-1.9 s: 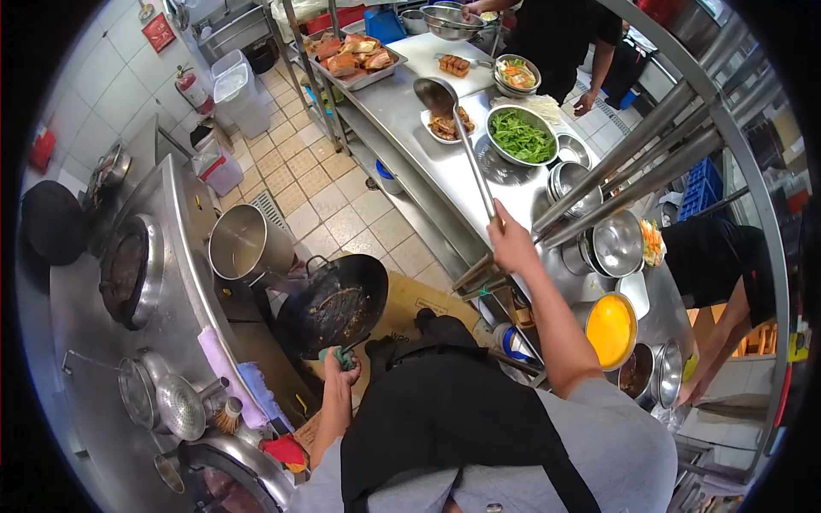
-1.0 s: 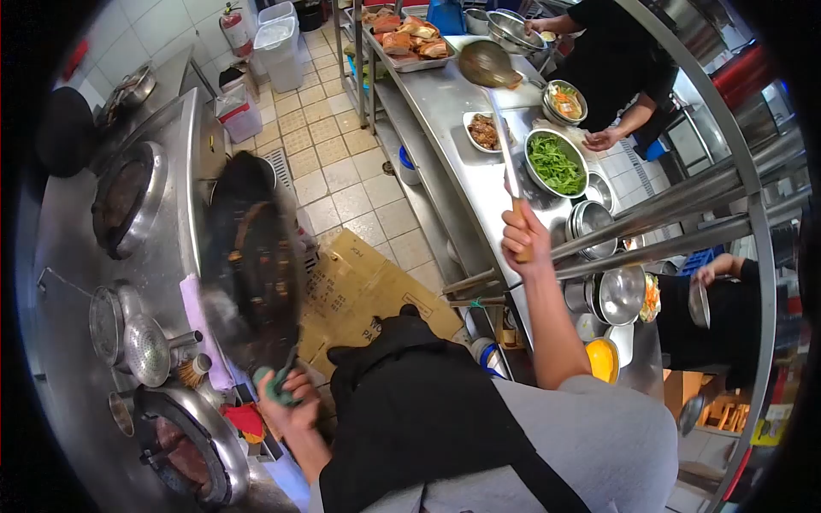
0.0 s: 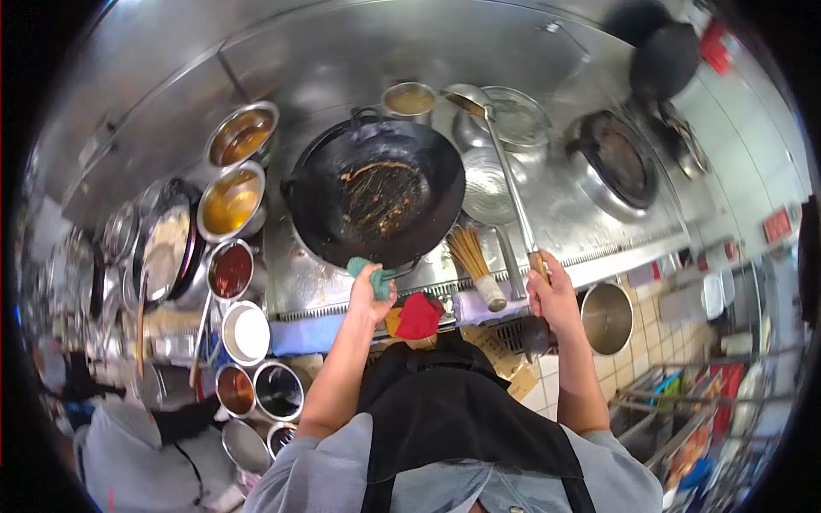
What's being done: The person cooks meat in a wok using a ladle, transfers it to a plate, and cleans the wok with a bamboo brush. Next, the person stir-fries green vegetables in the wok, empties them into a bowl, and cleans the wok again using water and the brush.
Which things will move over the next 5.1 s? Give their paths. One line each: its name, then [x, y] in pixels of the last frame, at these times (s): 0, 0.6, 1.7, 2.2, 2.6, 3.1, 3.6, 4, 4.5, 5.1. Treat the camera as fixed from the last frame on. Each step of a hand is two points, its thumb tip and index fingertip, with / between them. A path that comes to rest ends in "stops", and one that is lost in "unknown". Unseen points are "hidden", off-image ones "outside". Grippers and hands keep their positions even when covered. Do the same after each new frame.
long steel ladle with wooden handle: [502, 160] hidden [522, 127] [500, 159] [440, 255] [394, 229] [529, 140] [541, 133] [516, 176] [421, 211]
green cloth: [372, 276] [373, 371] [359, 330] [365, 272] [362, 256] [359, 264] [410, 314] [403, 317] stops
left hand: [377, 264]/[380, 271] [377, 363]/[379, 362] [345, 310]/[364, 316] [343, 247]/[367, 258] [365, 245]/[367, 249] [340, 244]/[360, 257] [422, 326]/[401, 295] [388, 258]/[386, 254] [393, 285]/[390, 264] [396, 342]/[381, 311]
right hand: [532, 272]/[532, 255] [460, 128]/[459, 140] [530, 131]/[538, 135] [544, 178]/[520, 171] [505, 300]/[482, 295] [430, 263]/[422, 265] [527, 161]/[527, 157] [548, 130]/[546, 126] [555, 178]/[520, 178] [423, 228]/[428, 226]

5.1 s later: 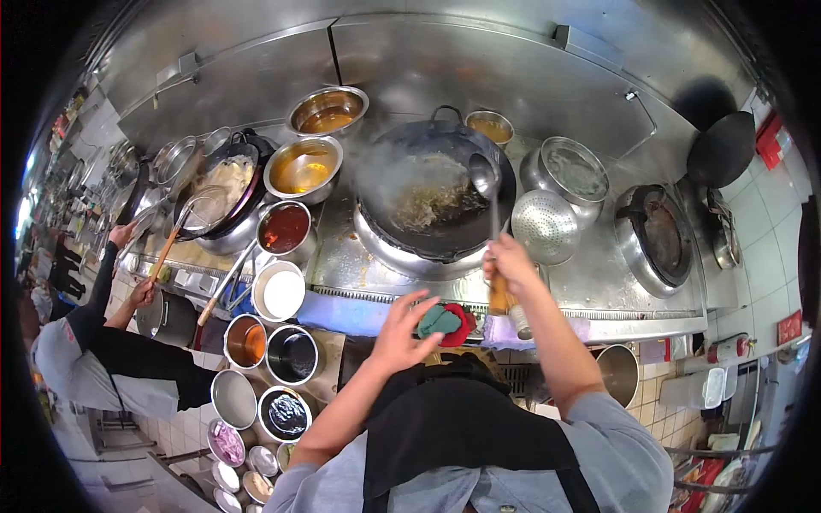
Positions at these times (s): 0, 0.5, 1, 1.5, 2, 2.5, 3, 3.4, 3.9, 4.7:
long steel ladle with wooden handle: [494, 224] [434, 215] [427, 235] [413, 216] [417, 234] [469, 224] [561, 295] [549, 273] stops
bamboo wok brush: [518, 318] [511, 284] [477, 189] [458, 194] [525, 112] [591, 246] [635, 303] [568, 225] [407, 162] [456, 190]
left hand: [438, 334]/[435, 301] [479, 268]/[485, 248] [421, 265]/[421, 262] [410, 268]/[406, 263] [386, 306]/[372, 307] [424, 313]/[411, 316] [586, 354]/[580, 356] [547, 322]/[550, 310] [437, 261]/[432, 264] [432, 257]/[424, 259]
right hand: [487, 242]/[491, 242] [508, 322]/[520, 301] [509, 235]/[509, 208] [479, 205]/[476, 193] [545, 163]/[549, 135] [595, 293]/[604, 266] [618, 339]/[635, 333] [587, 281]/[595, 256] [423, 183]/[426, 173] [493, 197]/[490, 187]

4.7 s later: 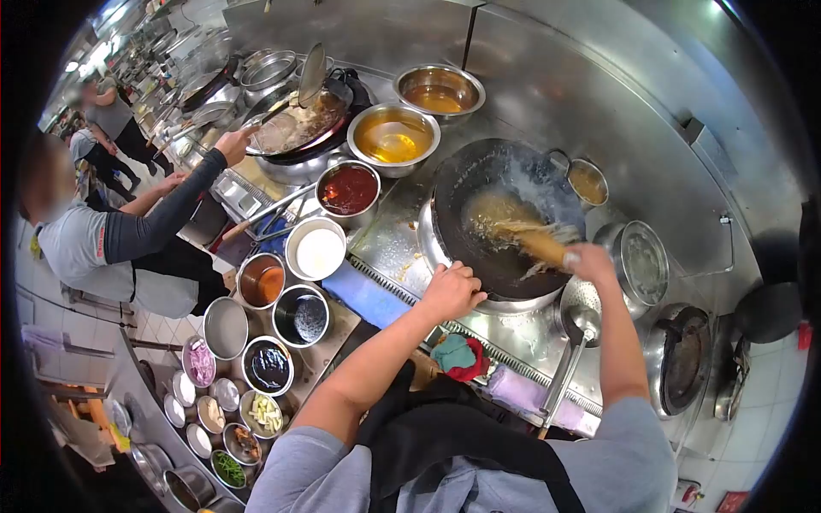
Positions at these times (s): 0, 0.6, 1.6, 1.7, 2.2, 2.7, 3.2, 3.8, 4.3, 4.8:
black wok: [508, 218] [508, 219] [513, 219] [513, 218] [510, 219] [510, 219] [509, 220] [512, 222] [516, 229] [532, 230]
bamboo wok brush: [539, 244] [516, 189] [469, 210] [482, 253] [505, 236] [509, 245] [543, 229] [533, 190] [617, 229] [564, 310]
left hand: [484, 296]/[475, 293] [485, 301]/[471, 293] [487, 300]/[474, 291] [486, 302]/[472, 293] [485, 302]/[472, 293] [484, 300]/[473, 291] [485, 300]/[473, 290] [482, 287]/[472, 276] [462, 257]/[461, 269] [473, 239]/[463, 250]
right hand: [566, 263]/[568, 251] [520, 218]/[528, 208] [487, 245]/[490, 232] [509, 288]/[509, 269] [526, 261]/[528, 251] [529, 269]/[531, 252] [556, 249]/[559, 241] [538, 214]/[541, 216] [610, 264]/[617, 256] [563, 355]/[578, 331]

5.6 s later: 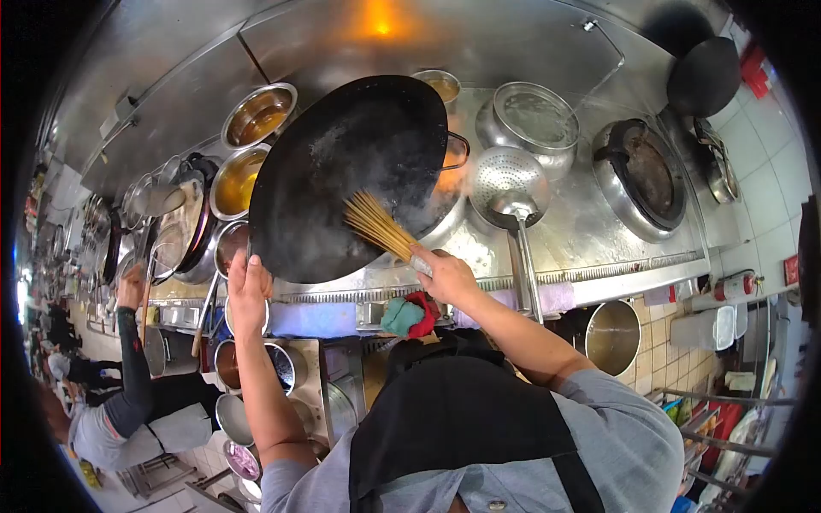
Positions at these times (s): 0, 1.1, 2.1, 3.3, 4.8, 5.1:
black wok: [349, 177] [376, 177] stops
long steel ladle with wooden handle: [526, 263] [526, 263] [526, 263] [311, 190] [426, 221] [393, 257]
bamboo wok brush: [385, 231] [371, 174] [530, 120] [475, 274] [475, 274] hidden
left hand: [255, 255]/[254, 269] [359, 241]/[366, 246] [359, 269]/[367, 275] [361, 386]/[361, 385] [416, 411]/[415, 414] [430, 474]/[433, 473]
right hand: [422, 278]/[416, 246] [394, 192]/[394, 181] [513, 170]/[535, 144] [369, 255]/[367, 237] [492, 266]/[478, 241] [382, 306]/[358, 293]

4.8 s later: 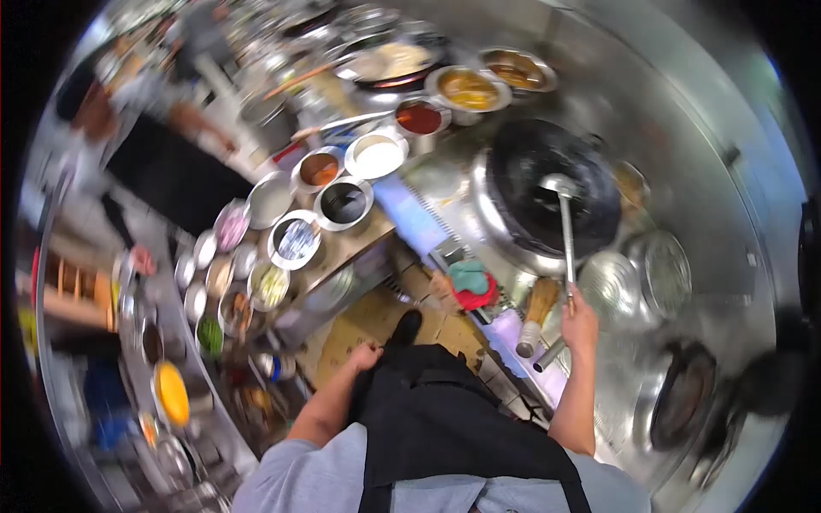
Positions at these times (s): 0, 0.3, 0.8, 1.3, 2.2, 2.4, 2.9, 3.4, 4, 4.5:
long steel ladle with wooden handle: [567, 237] [538, 227] hidden hidden hidden hidden hidden hidden hidden hidden
steel mixing bowl: hidden outside outside [269, 473] [234, 371] [232, 370] [230, 372] [220, 352] [223, 369] [204, 339]
leafy green vegetables: hidden outside outside [275, 472] [247, 376] [247, 377] [247, 378] [242, 356] [250, 375] [231, 338]
small steel spoon: hidden hidden hidden [246, 304] [229, 295] [228, 295] [219, 289] [204, 289] [187, 298] [187, 298]
left hand: [381, 350]/[376, 351] [328, 398]/[329, 401] outside [307, 487]/[302, 481] [266, 396]/[266, 393] [262, 396]/[263, 392] [260, 396]/[259, 398] [252, 383]/[254, 376] [257, 397]/[257, 395] [232, 369]/[232, 367]
right hand: [565, 312]/[573, 289] [491, 246]/[487, 222] [366, 373]/[364, 368] [281, 291]/[290, 285] [235, 288]/[238, 290] [239, 284]/[242, 286] [243, 268]/[246, 276] [233, 256]/[240, 254] [220, 252]/[226, 251] [221, 229]/[224, 235]

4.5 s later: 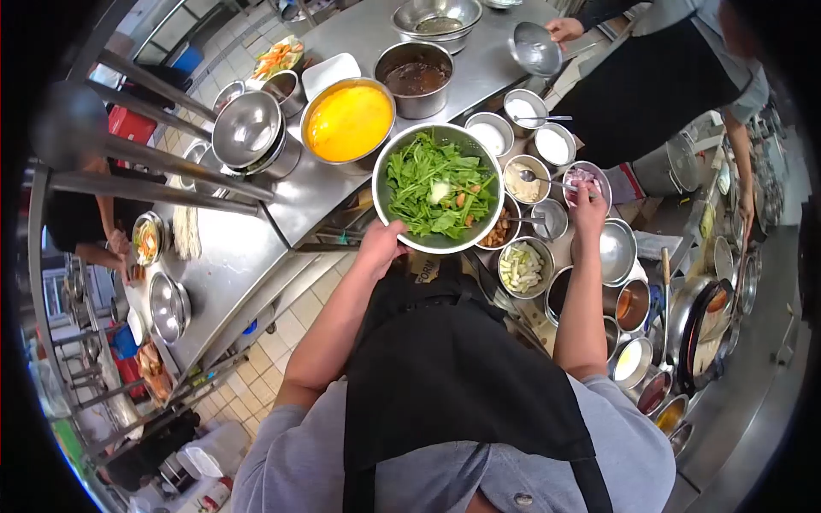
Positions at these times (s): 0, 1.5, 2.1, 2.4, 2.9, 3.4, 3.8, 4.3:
long steel ladle with wooden handle: hidden outside outside outside outside outside [527, 510] outside
steel mixing bowl: [437, 187] [558, 479] outside outside outside [615, 465] [304, 229] hidden
leafy green vegetables: [437, 187] [568, 433] [578, 492] [574, 511] [554, 492] stops
left hand: [402, 225]/[403, 215] [582, 435]/[573, 431] [604, 501]/[608, 503] outside outside [609, 428]/[615, 422] [290, 263]/[287, 254] [324, 244]/[325, 249]
right hand: [580, 183]/[572, 185] outside outside outside outside outside [490, 502]/[507, 505] outside

